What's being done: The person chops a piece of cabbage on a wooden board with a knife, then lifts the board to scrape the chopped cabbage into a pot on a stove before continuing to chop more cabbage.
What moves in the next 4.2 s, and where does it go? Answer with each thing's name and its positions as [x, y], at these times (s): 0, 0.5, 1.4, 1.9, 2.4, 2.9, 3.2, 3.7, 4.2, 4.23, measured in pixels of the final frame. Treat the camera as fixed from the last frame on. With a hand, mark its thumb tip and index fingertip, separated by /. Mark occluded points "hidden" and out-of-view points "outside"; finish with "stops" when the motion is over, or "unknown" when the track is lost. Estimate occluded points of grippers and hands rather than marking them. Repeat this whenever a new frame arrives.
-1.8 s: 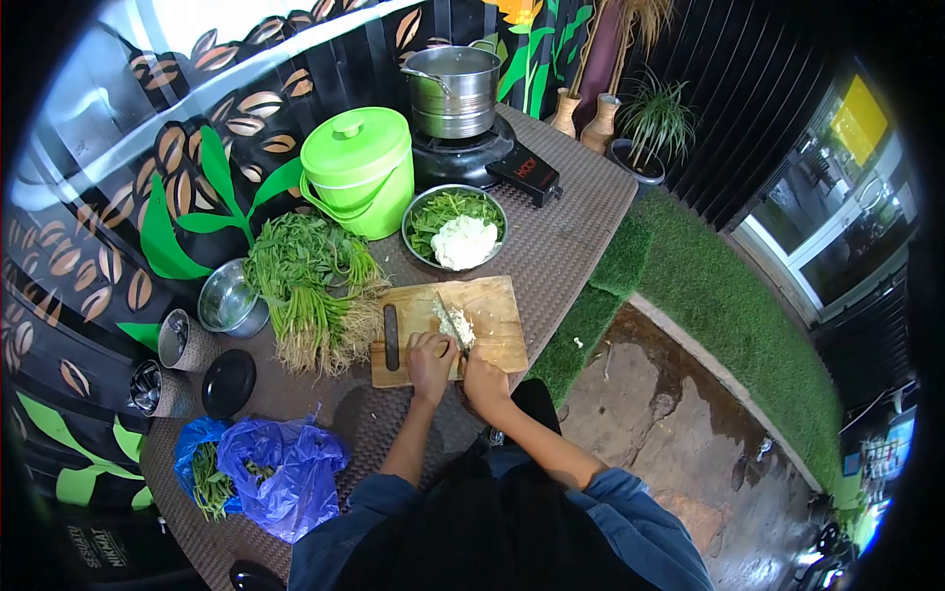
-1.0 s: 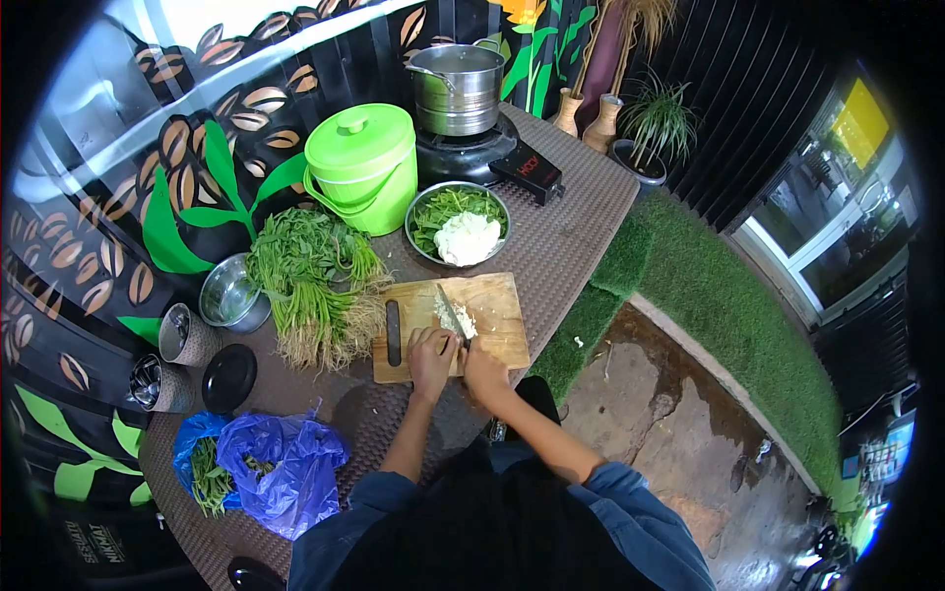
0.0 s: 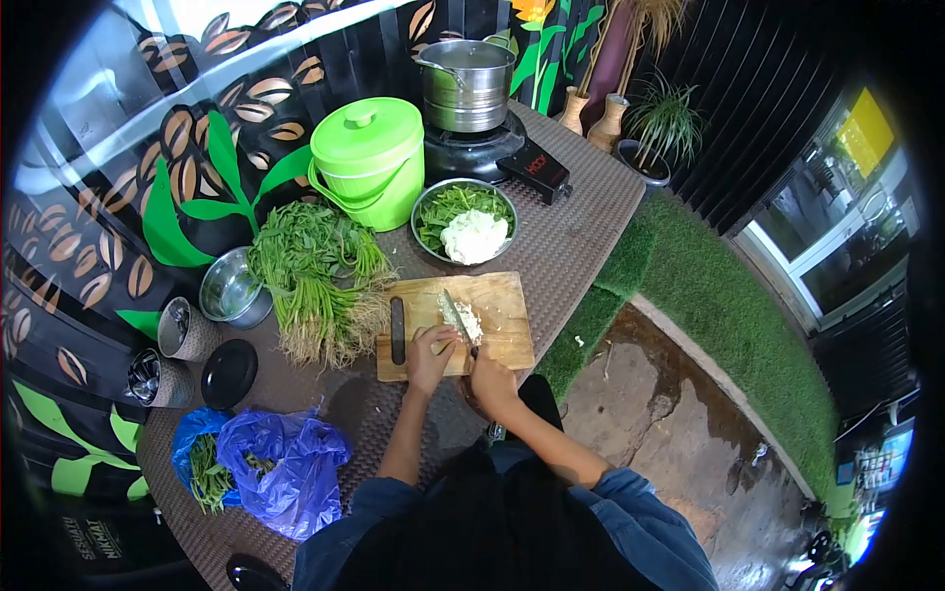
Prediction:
black-handled kitchen knife: [465, 332] [464, 331] [473, 329] [482, 322] [478, 333] [473, 331] [475, 332] [475, 334] [466, 334] [465, 334]
left hand: [455, 337]/[452, 325] [455, 336]/[449, 328] [453, 333]/[451, 325] [437, 306]/[447, 293] [445, 323]/[450, 316] [450, 335]/[453, 324] [440, 337]/[441, 329] [453, 340]/[451, 332] stops
right hand: [467, 355]/[484, 353] [464, 350]/[481, 350] [480, 346]/[496, 345] [494, 343]/[508, 339] [482, 352]/[498, 351] [474, 352]/[491, 352] [476, 347]/[491, 349] [476, 352]/[490, 349] [467, 359]/[484, 361] [468, 358]/[484, 359]

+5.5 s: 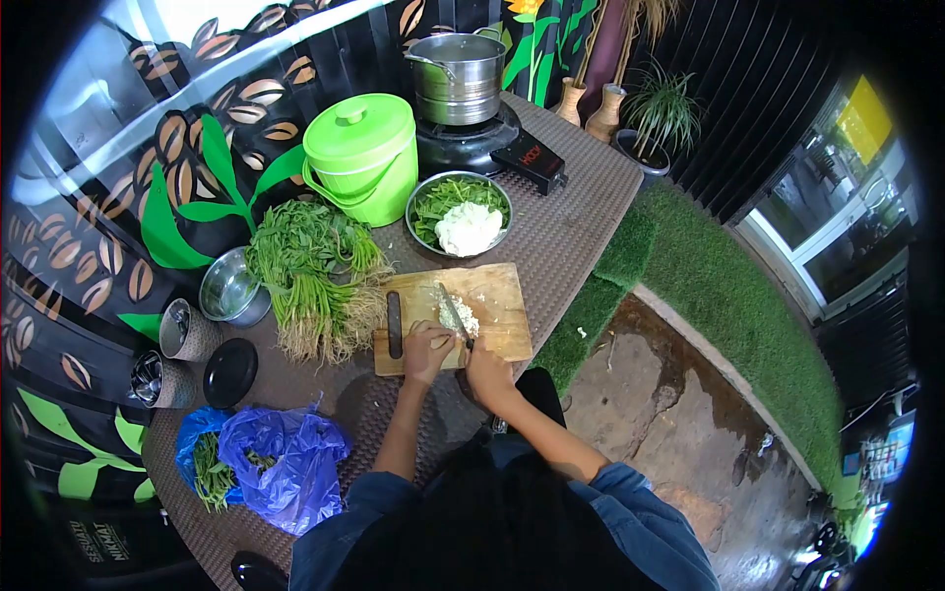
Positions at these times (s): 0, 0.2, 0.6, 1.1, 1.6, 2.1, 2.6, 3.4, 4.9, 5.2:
right hand: [465, 348]/[480, 350] [462, 351]/[479, 349] [461, 350]/[477, 350] [468, 343]/[486, 342] [456, 347]/[475, 344] [480, 329]/[493, 327] [471, 336]/[486, 336] [464, 340]/[480, 342] stops

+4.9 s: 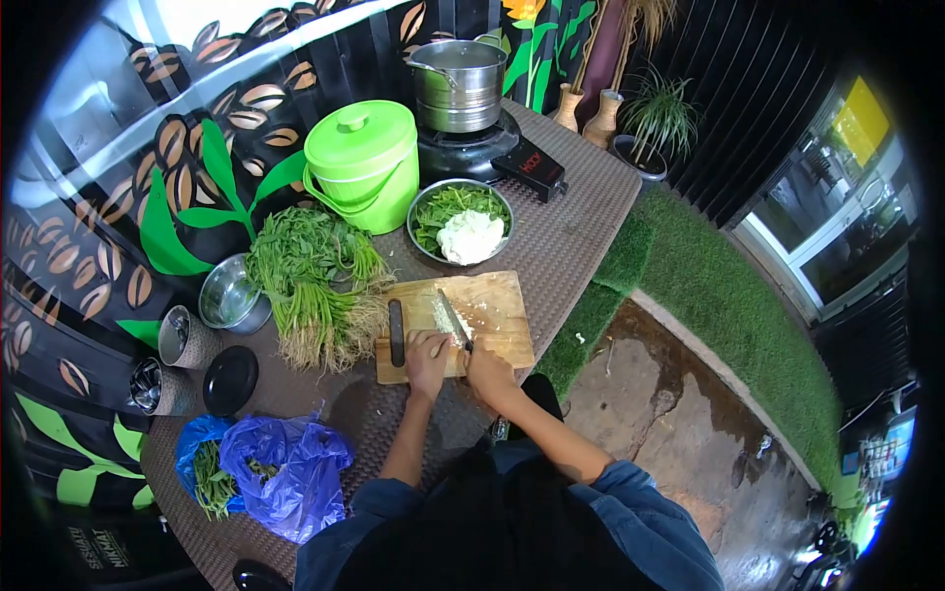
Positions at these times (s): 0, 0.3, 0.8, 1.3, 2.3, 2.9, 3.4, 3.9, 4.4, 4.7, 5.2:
black-handled kitchen knife: [461, 331] [459, 331] [475, 330] [462, 330] [466, 332] [485, 338] [493, 343] [504, 360] [504, 352] [493, 342] [491, 348]
left hand: [449, 336]/[449, 331] [449, 338]/[450, 332] [451, 344]/[452, 333] [459, 335]/[456, 330] [454, 339]/[454, 332] [471, 341]/[463, 331] [489, 340]/[458, 314] [463, 307]/[435, 294] [452, 310]/[446, 307] [476, 323]/[450, 303] [503, 338]/[444, 296]
right hand: [462, 349]/[479, 349] [463, 353]/[479, 351] [485, 346]/[499, 338] [479, 357]/[488, 354] [470, 350]/[485, 348] [500, 336]/[500, 360] [512, 343]/[509, 368] [519, 359]/[521, 381] [517, 364]/[520, 379] [505, 367]/[519, 355] [503, 376]/[514, 353]

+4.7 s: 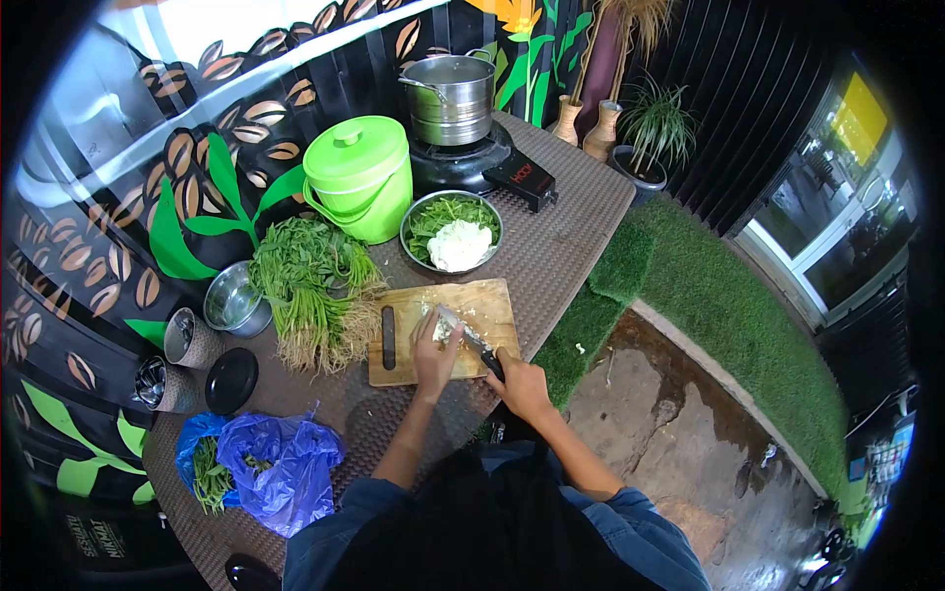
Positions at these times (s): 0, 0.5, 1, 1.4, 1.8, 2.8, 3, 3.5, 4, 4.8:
black-handled kitchen knife: [477, 346] [475, 351] [488, 360] [498, 363] [490, 351] [506, 324] [496, 328] [513, 333] [571, 268] [506, 33]
wooden cutting board: [443, 332] [443, 332] [443, 332] [443, 332] [443, 332] [440, 331] [440, 333] [453, 347] [484, 312] [433, 61]
pile of chopped cabbage: [444, 328] [444, 329] [445, 328] [452, 334] [450, 333] [441, 327] [441, 329] [457, 344] [491, 306] [435, 42]
left hand: [461, 327]/[437, 308] [488, 342]/[431, 301] [456, 315]/[414, 292] [449, 317]/[438, 313] [451, 327]/[445, 311] [411, 335]/[392, 318] [415, 326]/[394, 318] [434, 322]/[410, 331] [442, 297]/[446, 287] [354, 21]/[381, 51]
right hand: [489, 369]/[502, 358] [486, 378]/[497, 356] [500, 385]/[513, 371] [509, 386]/[520, 373] [504, 379]/[517, 370] [511, 340]/[525, 336] [503, 344]/[514, 344] [516, 356]/[523, 359] [578, 303]/[584, 304] [519, 35]/[518, 48]

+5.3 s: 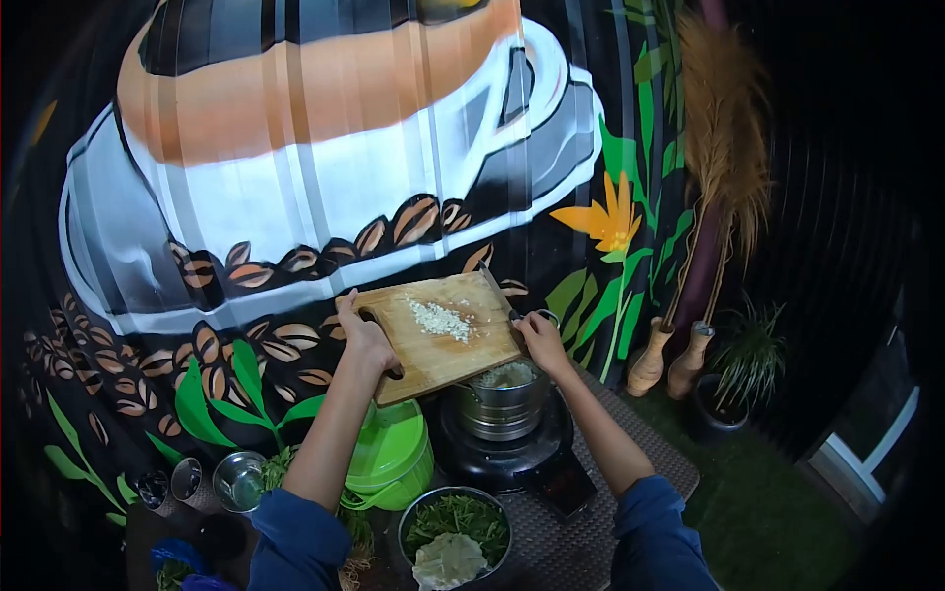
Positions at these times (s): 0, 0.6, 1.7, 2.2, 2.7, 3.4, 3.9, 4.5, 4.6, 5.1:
black-handled kitchen knife: [509, 307] [437, 358] [493, 358] [463, 354] [530, 362] [532, 365] [520, 356] [524, 343] [523, 350] [560, 372]
wooden cutting board: [439, 334] [443, 341] [437, 350] [447, 347] [439, 348] [438, 351] [425, 343] stops
pile of chopped cabbage: [442, 321] [455, 326] [502, 347] [530, 357] [530, 359] [519, 371] [511, 381] stops
left hand: [354, 282]/[406, 296] [370, 290]/[423, 297] [370, 304]/[424, 304] [383, 297]/[433, 299] [371, 299]/[422, 298] [364, 308]/[415, 307] [348, 305]/[399, 297] [335, 319]/[389, 309] [335, 320]/[389, 311] [345, 324]/[389, 311]
right hand: [517, 318]/[523, 330] [452, 386]/[466, 378] [490, 372]/[504, 374] [472, 375]/[487, 378] [528, 368]/[541, 377] [533, 374]/[544, 379] [522, 372]/[537, 375] [543, 349]/[530, 367] [543, 355]/[531, 375] [579, 388]/[570, 404]

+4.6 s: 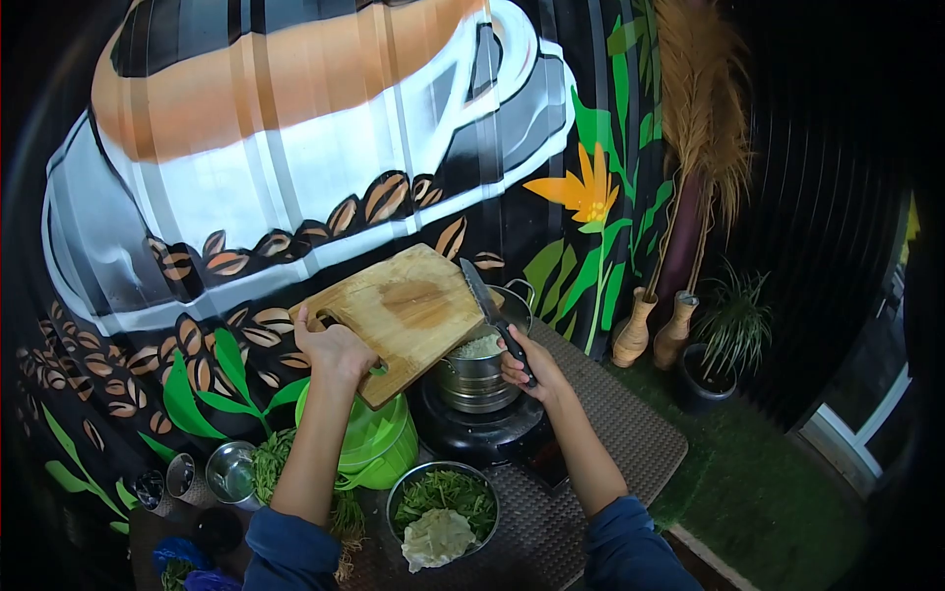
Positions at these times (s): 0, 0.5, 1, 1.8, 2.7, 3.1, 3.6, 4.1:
black-handled kitchen knife: [495, 318] [532, 338] [506, 328] [506, 320] [601, 349] [577, 453] outside outside
wooden cutting board: [393, 318] [399, 315] [400, 326] [399, 325] [400, 358] [381, 460] outside outside
left hand: [305, 298]/[360, 286] [316, 301]/[361, 286] [321, 307]/[371, 292] [316, 304]/[366, 292] [262, 333]/[338, 315] [211, 409]/[316, 419] [352, 572]/[403, 587] outside
right hand: [516, 322]/[505, 342] [553, 354]/[545, 371] [507, 341]/[522, 343] [513, 335]/[520, 339] [579, 374]/[583, 384] [560, 474]/[559, 470] outside outside

